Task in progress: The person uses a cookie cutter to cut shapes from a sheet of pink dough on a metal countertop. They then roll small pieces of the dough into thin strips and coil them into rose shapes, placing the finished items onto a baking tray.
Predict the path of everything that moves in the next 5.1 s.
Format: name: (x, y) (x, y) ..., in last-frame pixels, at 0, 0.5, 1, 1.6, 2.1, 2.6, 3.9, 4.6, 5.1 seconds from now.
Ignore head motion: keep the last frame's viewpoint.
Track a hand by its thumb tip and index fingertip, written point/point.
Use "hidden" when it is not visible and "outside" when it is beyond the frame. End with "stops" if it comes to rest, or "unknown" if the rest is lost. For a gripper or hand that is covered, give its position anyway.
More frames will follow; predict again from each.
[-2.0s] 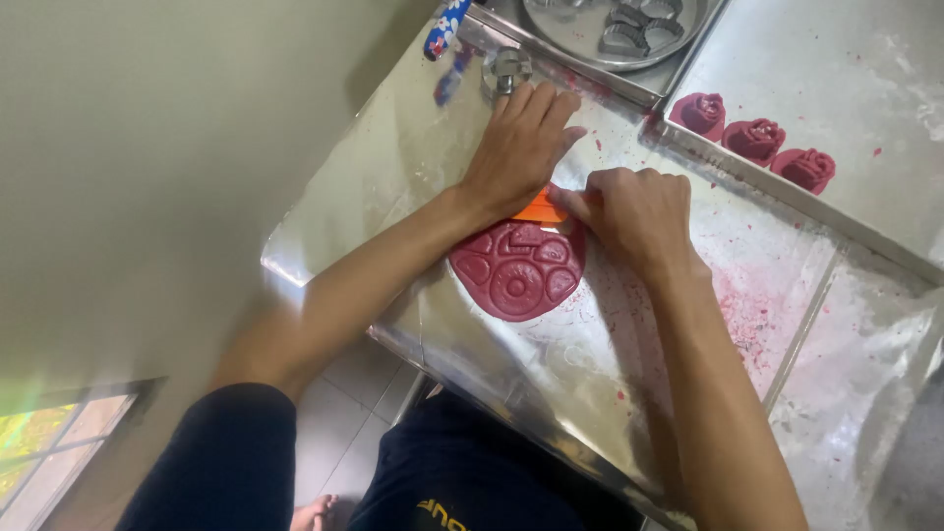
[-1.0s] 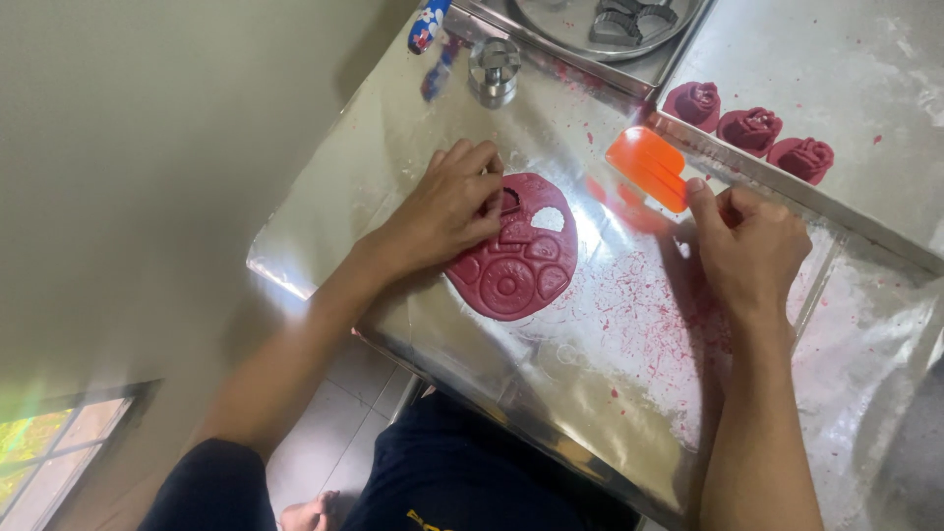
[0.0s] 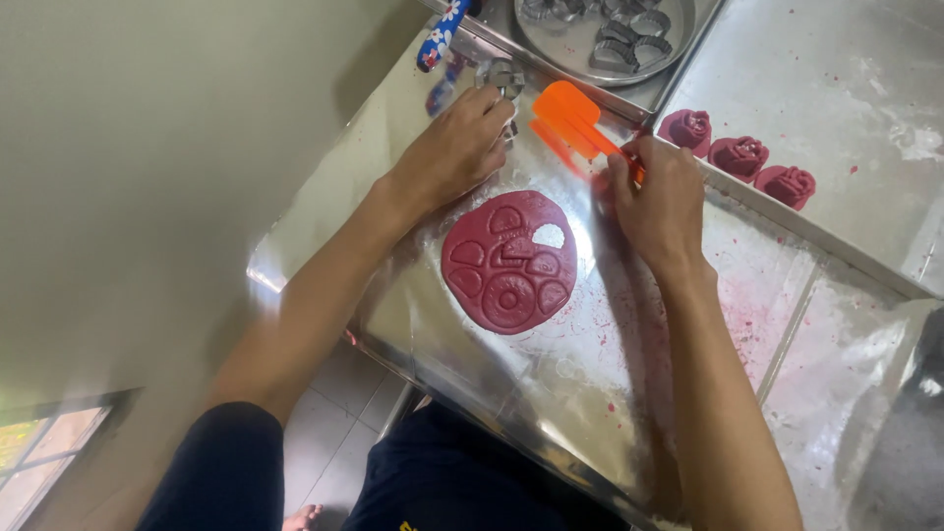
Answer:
orange spatula: (590, 131) (570, 129) (581, 130) stops
pink dough sheet: (509, 261) (509, 261) (509, 261) (537, 285) (526, 269) (509, 261) (507, 263) (539, 283) (633, 212)
left hand: (496, 140)/(508, 121) (510, 166)/(512, 158) (524, 265)/(527, 255) (538, 256)/(569, 231) (532, 194)/(561, 188) (495, 203)/(521, 165) (488, 242)/(494, 214) (484, 279)/(494, 285) (618, 184)/(642, 150)
right hand: (620, 156)/(625, 166) (604, 187)/(588, 180) (575, 243)/(576, 241) (540, 265)/(541, 230) (671, 213)/(695, 195) (545, 221)/(543, 194) (551, 236)/(540, 228) (571, 276)/(557, 269) (648, 194)/(639, 164)

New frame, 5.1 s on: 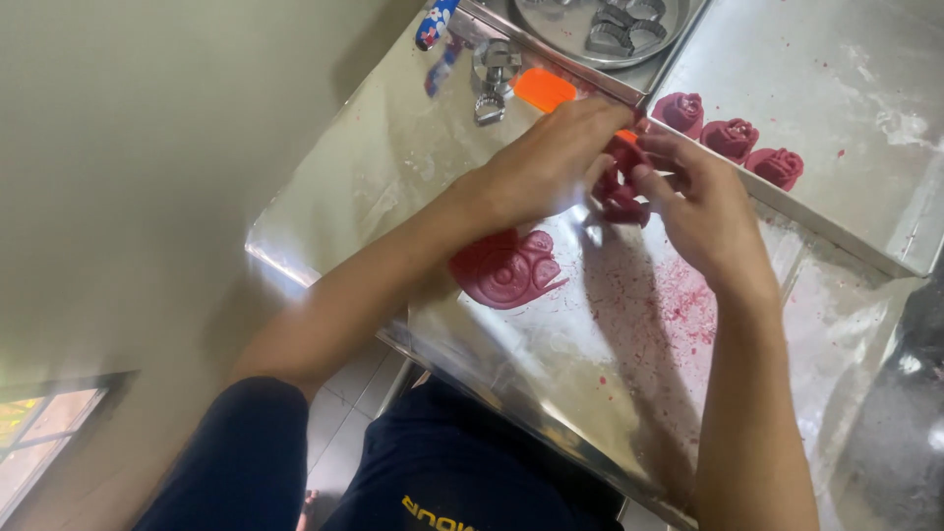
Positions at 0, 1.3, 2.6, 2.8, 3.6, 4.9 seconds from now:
pink dough sheet: (622, 184) (588, 157) stops
left hand: (608, 160)/(632, 126) (472, 277)/(473, 267) (511, 279)/(529, 275) (536, 257)/(552, 248) (566, 143)/(583, 130) (454, 235)/(491, 220)
right hand: (638, 168)/(629, 141) (473, 300)/(502, 283) (532, 307)/(546, 293) (549, 283)/(564, 271) (592, 142)/(602, 139) (541, 247)/(540, 231)

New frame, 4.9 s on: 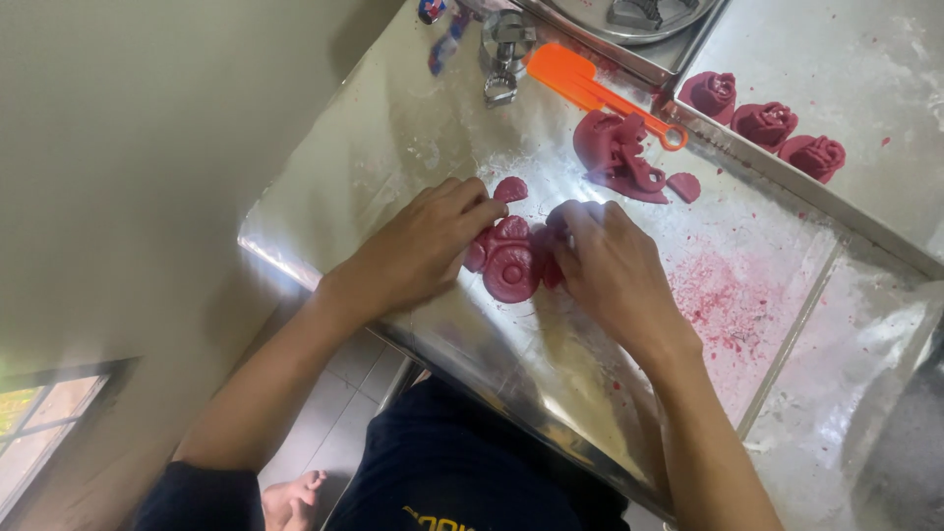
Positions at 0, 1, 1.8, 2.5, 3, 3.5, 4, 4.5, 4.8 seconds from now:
half-round pink dough petal: (510, 189) (510, 189) (509, 193) (735, 259) stops
half-round pink dough petal: (547, 235) (724, 234) stops
half-round pink dough petal: (481, 229) (689, 220) stops
half-round pink dough petal: (475, 255) (475, 255) (475, 255) (464, 252) (688, 243) stops
half-round pink dough petal: (552, 271) (552, 271) (552, 271) (552, 271) (552, 271) (554, 270) (559, 266) (742, 267) (742, 267)
half-round pink dough petal: (510, 229) (510, 229) (510, 229) (510, 229) (514, 232) (519, 235) (523, 238) (696, 275) (696, 275)
left hand: (465, 234)/(505, 218) (675, 191)/(709, 187) (458, 227)/(482, 213) (470, 252)/(461, 243) (649, 188)/(646, 205) (526, 252)/(525, 247) (528, 239)/(541, 241) (696, 239)/(738, 233) (556, 244)/(567, 225)
right hand: (559, 245)/(557, 228) (766, 231)/(770, 193) (520, 203)/(510, 170) (760, 259)/(772, 236) (690, 274)/(696, 283) (560, 302)/(570, 286) (559, 273)/(575, 258) (795, 268)/(832, 245) (612, 292)/(605, 265)

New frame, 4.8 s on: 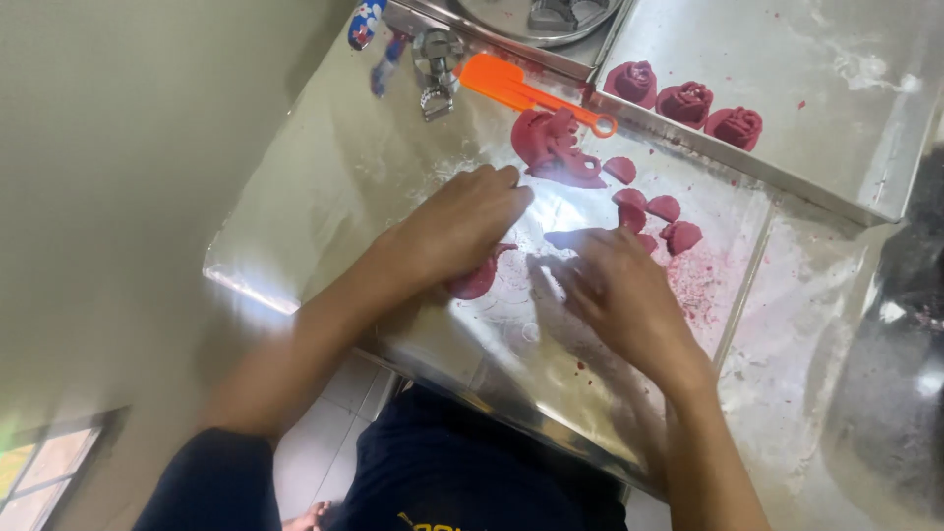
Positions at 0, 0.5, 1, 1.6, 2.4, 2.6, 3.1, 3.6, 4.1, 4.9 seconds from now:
left hand: (506, 237)/(513, 218) (428, 254)/(455, 239) (434, 247)/(465, 226) (443, 230)/(468, 210) (430, 259)/(446, 259) (419, 272)/(429, 272) (431, 264)/(431, 270) (424, 265)/(423, 262) (431, 267)/(432, 266) (487, 146)/(521, 160)
right hand: (556, 273)/(548, 248) (501, 260)/(494, 245) (488, 258)/(490, 246) (485, 230)/(483, 223) (492, 262)/(479, 239) (501, 269)/(488, 253) (503, 280)/(503, 272) (507, 270)/(507, 263) (503, 274)/(505, 267) (576, 145)/(589, 149)

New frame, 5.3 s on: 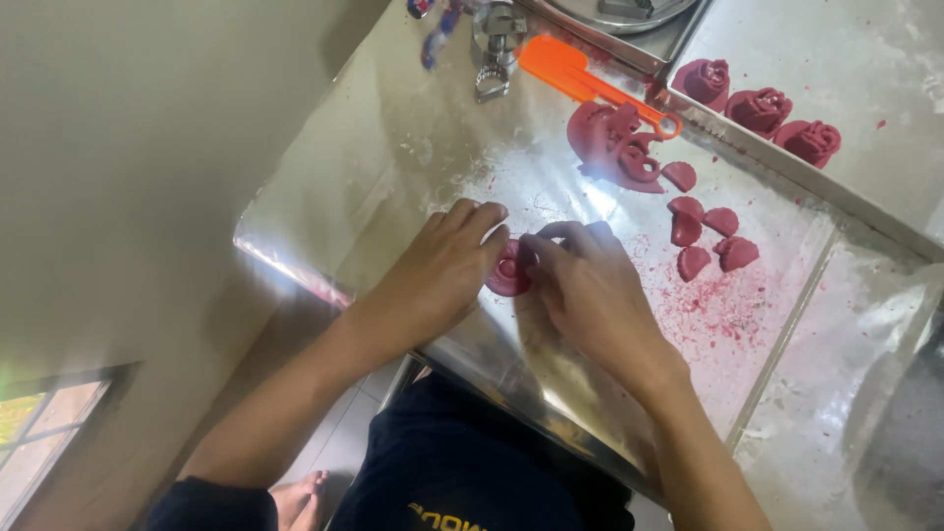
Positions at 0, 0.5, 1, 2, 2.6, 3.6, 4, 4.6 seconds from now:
pink dough sheet: (612, 143) (612, 143) (612, 143) (612, 143) (612, 143) (598, 134) (595, 128) (627, 151)
pink dough ring: (507, 268) (510, 276) (868, 151) (853, 174) (846, 176) (851, 166) stops
left hand: (467, 273)/(505, 241) (488, 282)/(517, 263) (842, 134)/(885, 114) (835, 164)/(852, 166) (841, 120)/(860, 133) (515, 274)/(508, 267) (536, 186)/(543, 176) (592, 123)/(615, 112)
right hand: (539, 277)/(527, 246) (537, 285)/(526, 271) (902, 150)/(901, 137) (878, 162)/(886, 174) (884, 170)/(883, 172) (575, 167)/(609, 111) (604, 156)/(614, 125) (607, 201)/(629, 118)

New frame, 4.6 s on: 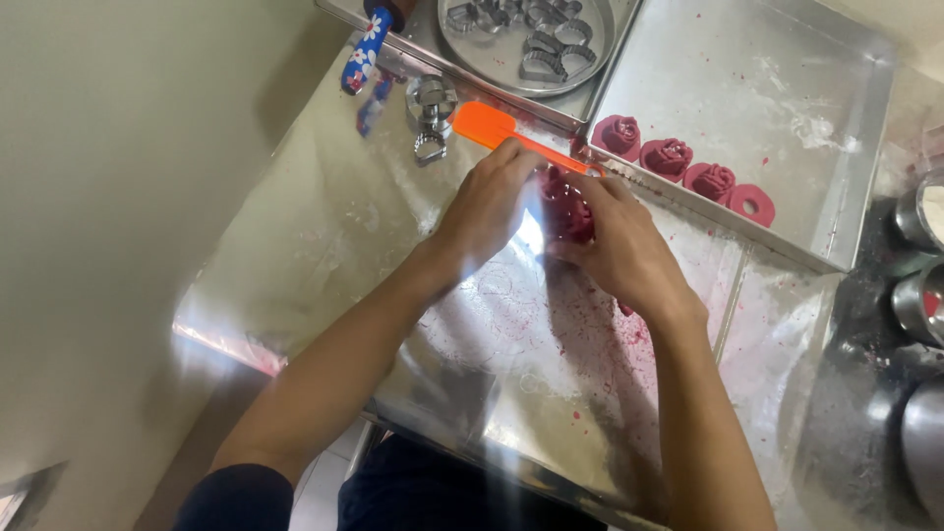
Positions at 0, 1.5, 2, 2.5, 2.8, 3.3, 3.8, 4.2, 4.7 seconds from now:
pink dough sheet: (565, 207) (563, 229) (532, 232) (551, 227) (524, 206) (474, 168) (462, 176) (493, 146) (471, 178)
left hand: (530, 182)/(549, 172) (554, 235)/(579, 219) (523, 256)/(566, 195) (543, 242)/(545, 218) (515, 212)/(517, 213) (469, 93)/(504, 124) (466, 107)/(491, 154) (485, 99)/(530, 107) (492, 111)/(488, 175)
right hand: (553, 253)/(562, 177) (631, 205)/(615, 186) (571, 240)/(572, 229) (552, 236)/(568, 217) (633, 213)/(643, 221) (679, 252)/(676, 266) (674, 254)/(671, 273) stops

